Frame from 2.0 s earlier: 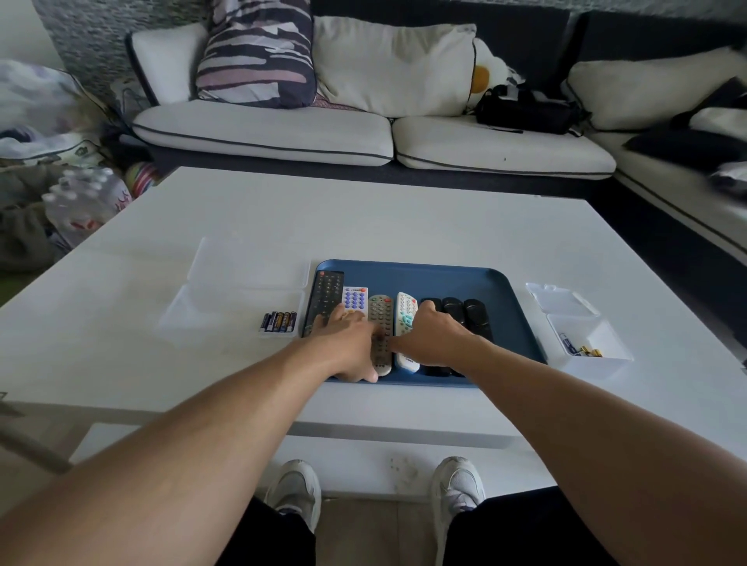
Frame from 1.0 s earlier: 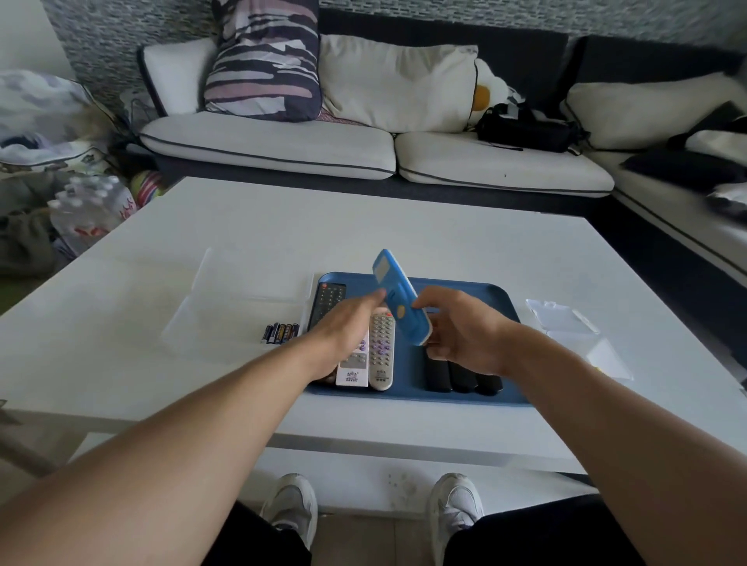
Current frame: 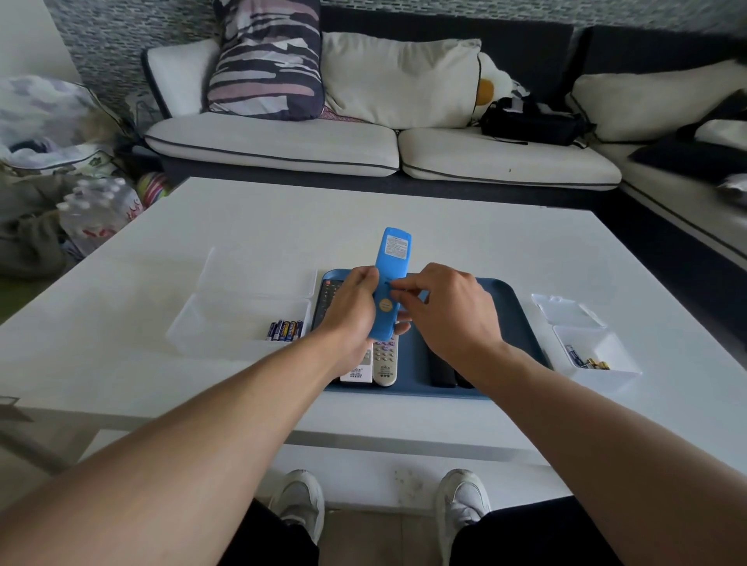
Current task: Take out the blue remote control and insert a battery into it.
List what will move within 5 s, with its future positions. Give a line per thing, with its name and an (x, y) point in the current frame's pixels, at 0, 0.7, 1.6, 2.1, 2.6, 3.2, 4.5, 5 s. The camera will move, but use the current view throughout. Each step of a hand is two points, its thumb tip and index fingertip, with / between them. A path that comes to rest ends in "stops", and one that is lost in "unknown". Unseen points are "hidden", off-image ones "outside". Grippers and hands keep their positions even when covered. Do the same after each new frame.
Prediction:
blue remote control: (390, 284) (394, 295) (396, 296) (401, 295) (403, 298) (402, 290) (404, 305) (383, 333)
blue battery cover: (385, 307) (396, 322) (445, 412) stops
pair of blue batteries: hidden (384, 314) (393, 318) (402, 316) (406, 325) (407, 322) (397, 331) (397, 339)
left hand: (373, 272)/(391, 280) (380, 284)/(395, 293) (385, 289)/(400, 291) (386, 287)/(405, 282) (395, 290)/(406, 280) (400, 286)/(401, 276) (396, 293)/(411, 309) (395, 313)/(405, 331)
right hand: (397, 283)/(391, 280) (391, 328)/(410, 308) (438, 387)/(453, 389) (403, 320)/(398, 301) (397, 322)/(404, 306) (396, 302)/(410, 301) (391, 331)/(382, 328) (390, 351)/(376, 344)

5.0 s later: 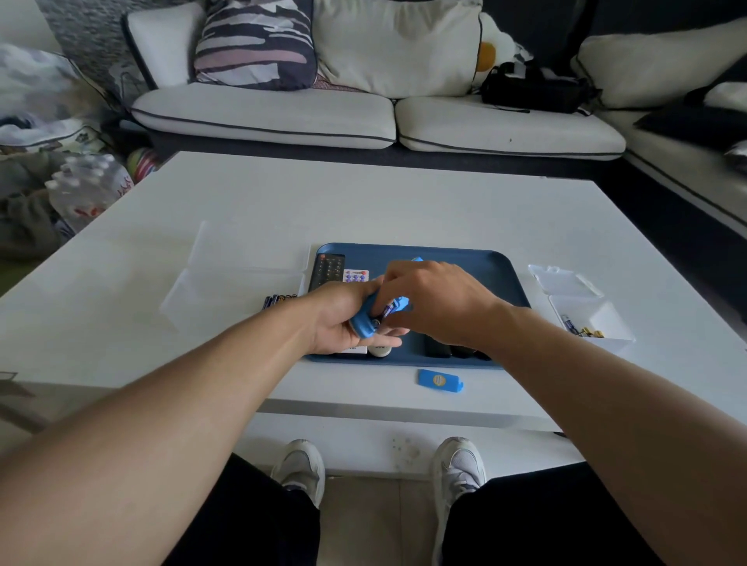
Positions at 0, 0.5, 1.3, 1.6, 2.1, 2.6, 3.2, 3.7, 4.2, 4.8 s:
blue remote control: (376, 303) (381, 285) (412, 311) (410, 315) (407, 319) (389, 299) stops
pair of blue batteries: (391, 309) hidden hidden hidden hidden (398, 307) (277, 292) (261, 296) (259, 301) (259, 304)
large clear plastic box: (236, 284) (236, 284) (236, 284) (236, 284) (236, 284) (236, 284) (241, 286) (232, 271) (235, 266) (240, 288)
left hand: (389, 284)/(399, 301) (368, 276)/(385, 290) (369, 326)/(384, 300) (389, 343)/(386, 300) (391, 342)/(386, 300) (323, 274)/(337, 252) (171, 304)/(142, 299) (163, 278)/(166, 270) (164, 273)/(168, 266) (170, 292)/(180, 295)
right hand: (383, 321)/(370, 314) (418, 275)/(400, 290) (407, 341)/(418, 327) (403, 355)/(410, 335) (401, 356)/(401, 343) (393, 315)/(381, 311) (271, 299)/(259, 297) (264, 283)/(246, 295) (246, 281)/(227, 283) (291, 279)/(256, 281)

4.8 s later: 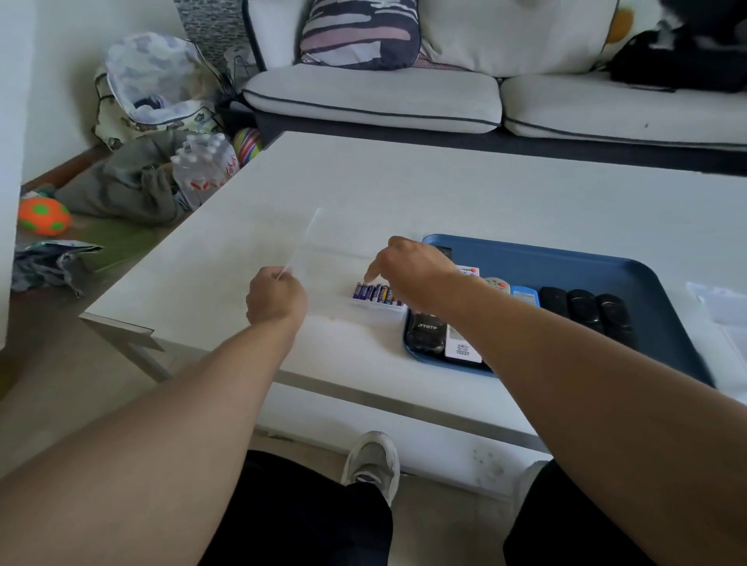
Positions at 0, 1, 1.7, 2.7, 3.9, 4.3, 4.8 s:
black battery: hidden hidden hidden outside outside outside (666, 355)
small clear plastic box: (724, 327) (724, 327) (724, 327) outside outside outside outside
left hand: (282, 270)/(289, 274) (593, 267)/(595, 261) (594, 277)/(601, 274) outside outside/(723, 324) outside/(704, 318) (551, 271)/(532, 263)
right hand: (401, 270)/(364, 269) outside (723, 366)/(746, 360) outside/(744, 391) outside outside (643, 332)/(601, 313)

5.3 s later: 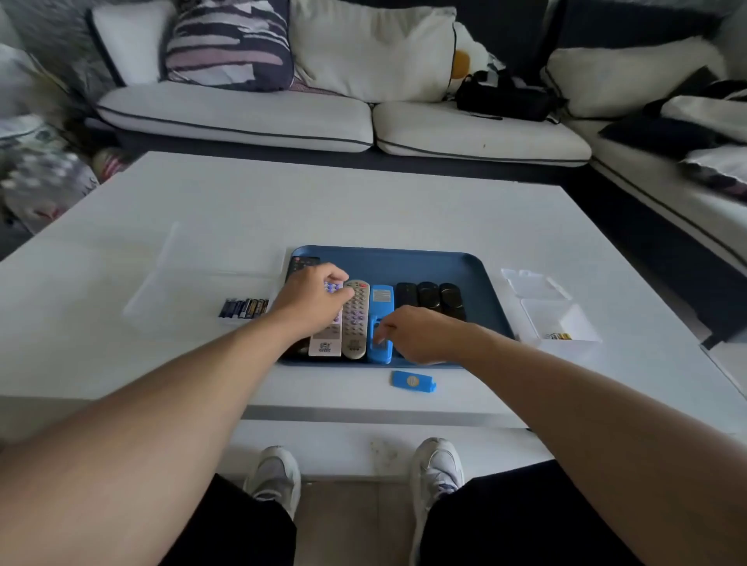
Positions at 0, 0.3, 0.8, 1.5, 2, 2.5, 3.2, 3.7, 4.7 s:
blue remote control: (381, 322) (379, 322) (368, 270) (348, 252) (374, 259) (382, 260) (381, 271) (378, 268) (372, 271)
black battery: hidden hidden hidden (397, 285) (381, 273) (383, 285) (384, 289) (384, 289) (376, 295)
left hand: (350, 285)/(347, 276) (347, 283)/(347, 275) (364, 253)/(375, 283) (343, 241)/(367, 257) (368, 248)/(392, 264) (376, 249)/(402, 263) (376, 260)/(402, 279) (374, 257)/(398, 277) (382, 274)/(394, 284)
right hand: (398, 330)/(373, 330) (372, 365)/(378, 346) (378, 318)/(383, 300) (390, 289)/(395, 290) (388, 272)/(389, 263) (383, 276)/(382, 265) (382, 294)/(386, 283) (385, 285)/(397, 274) (419, 250)/(424, 297)

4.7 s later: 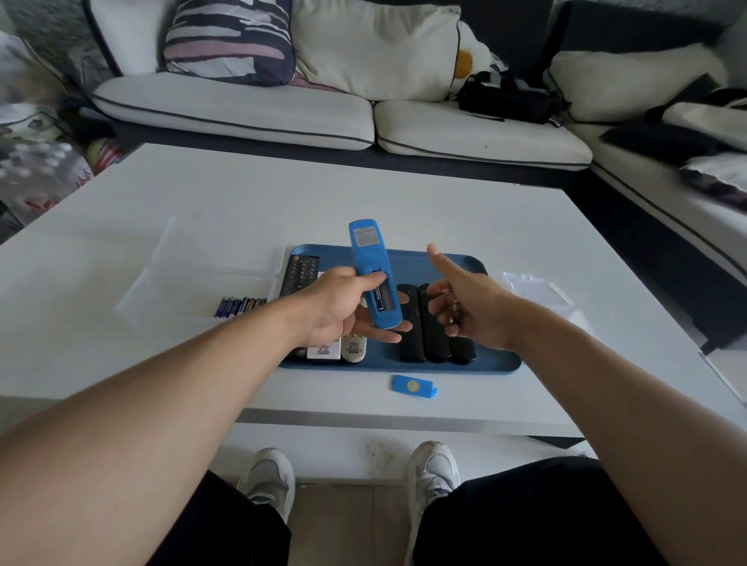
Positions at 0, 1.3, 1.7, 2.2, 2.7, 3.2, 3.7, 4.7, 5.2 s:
blue remote control: (375, 273) (361, 249) (371, 258) (371, 260) (367, 265) (360, 259) (369, 274) (367, 271) (363, 271)
black battery: (378, 298) (373, 281) (374, 285) (372, 288) (373, 289) (369, 281) (369, 292) (367, 288) (364, 287)
black battery: (455, 313) (388, 272) (381, 285) (379, 287) (380, 287) (376, 279) (376, 288) (372, 285) (369, 284)
left hand: (385, 277)/(396, 286) (380, 260)/(384, 263) (389, 275)/(391, 271) (385, 281)/(389, 273) (384, 280)/(391, 273) (373, 262)/(382, 262) (373, 262)/(386, 275) (359, 256)/(381, 272) (357, 253)/(377, 269)
right hand: (423, 252)/(427, 300) (393, 285)/(402, 281) (380, 305)/(399, 294) (378, 307)/(394, 296) (380, 308)/(391, 291) (383, 295)/(387, 283) (378, 294)/(374, 273) (370, 292)/(369, 262) (374, 292)/(370, 271)

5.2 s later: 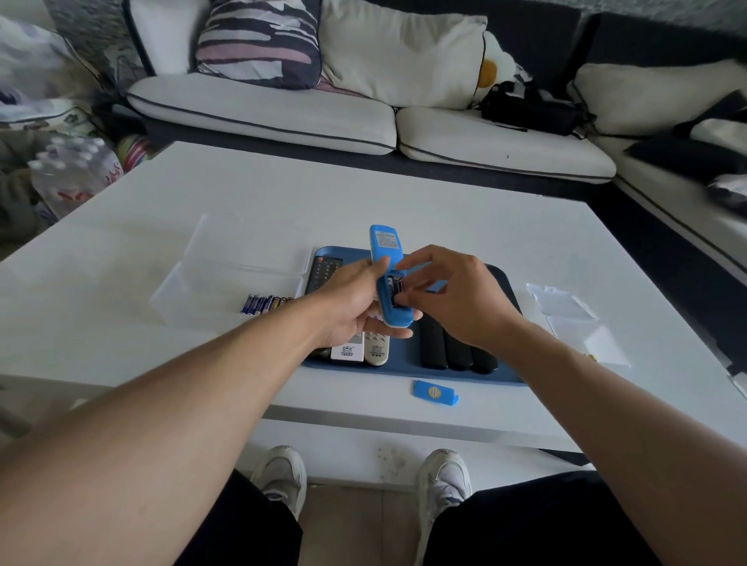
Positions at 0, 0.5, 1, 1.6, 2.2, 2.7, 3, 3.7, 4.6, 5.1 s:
blue remote control: (391, 275) (384, 253) (384, 250) (406, 264) (396, 281) (397, 272) (405, 279) (412, 282) (414, 279) (407, 272)
blue battery cover: (434, 392) (434, 392) (434, 392) (434, 392) (435, 392) (430, 330) (442, 296) (422, 300) (415, 301) (406, 294)
black battery: (391, 291) (391, 274) (391, 275) (407, 295) (400, 302) (394, 294) (401, 302) (409, 298) hidden hidden
black battery: (398, 288) (400, 272) (399, 273) (415, 292) (407, 301) (402, 294) (407, 304) hidden hidden hidden
left hand: (387, 258)/(404, 274) (390, 250)/(398, 254) (389, 257)/(398, 252) (412, 279)/(418, 266) (404, 300)/(407, 288) (400, 263)/(408, 274) (407, 264)/(416, 284) (411, 261)/(430, 283) (419, 265)/(432, 278) (405, 255)/(423, 273)
right hand: (403, 297)/(400, 276) (409, 271)/(417, 269) (409, 282)/(404, 268) (413, 306)/(429, 293) (438, 400)/(453, 376) (434, 352)/(446, 341) (432, 306)/(450, 303) (423, 294)/(428, 275) (414, 300)/(428, 275) (418, 289)/(441, 281)

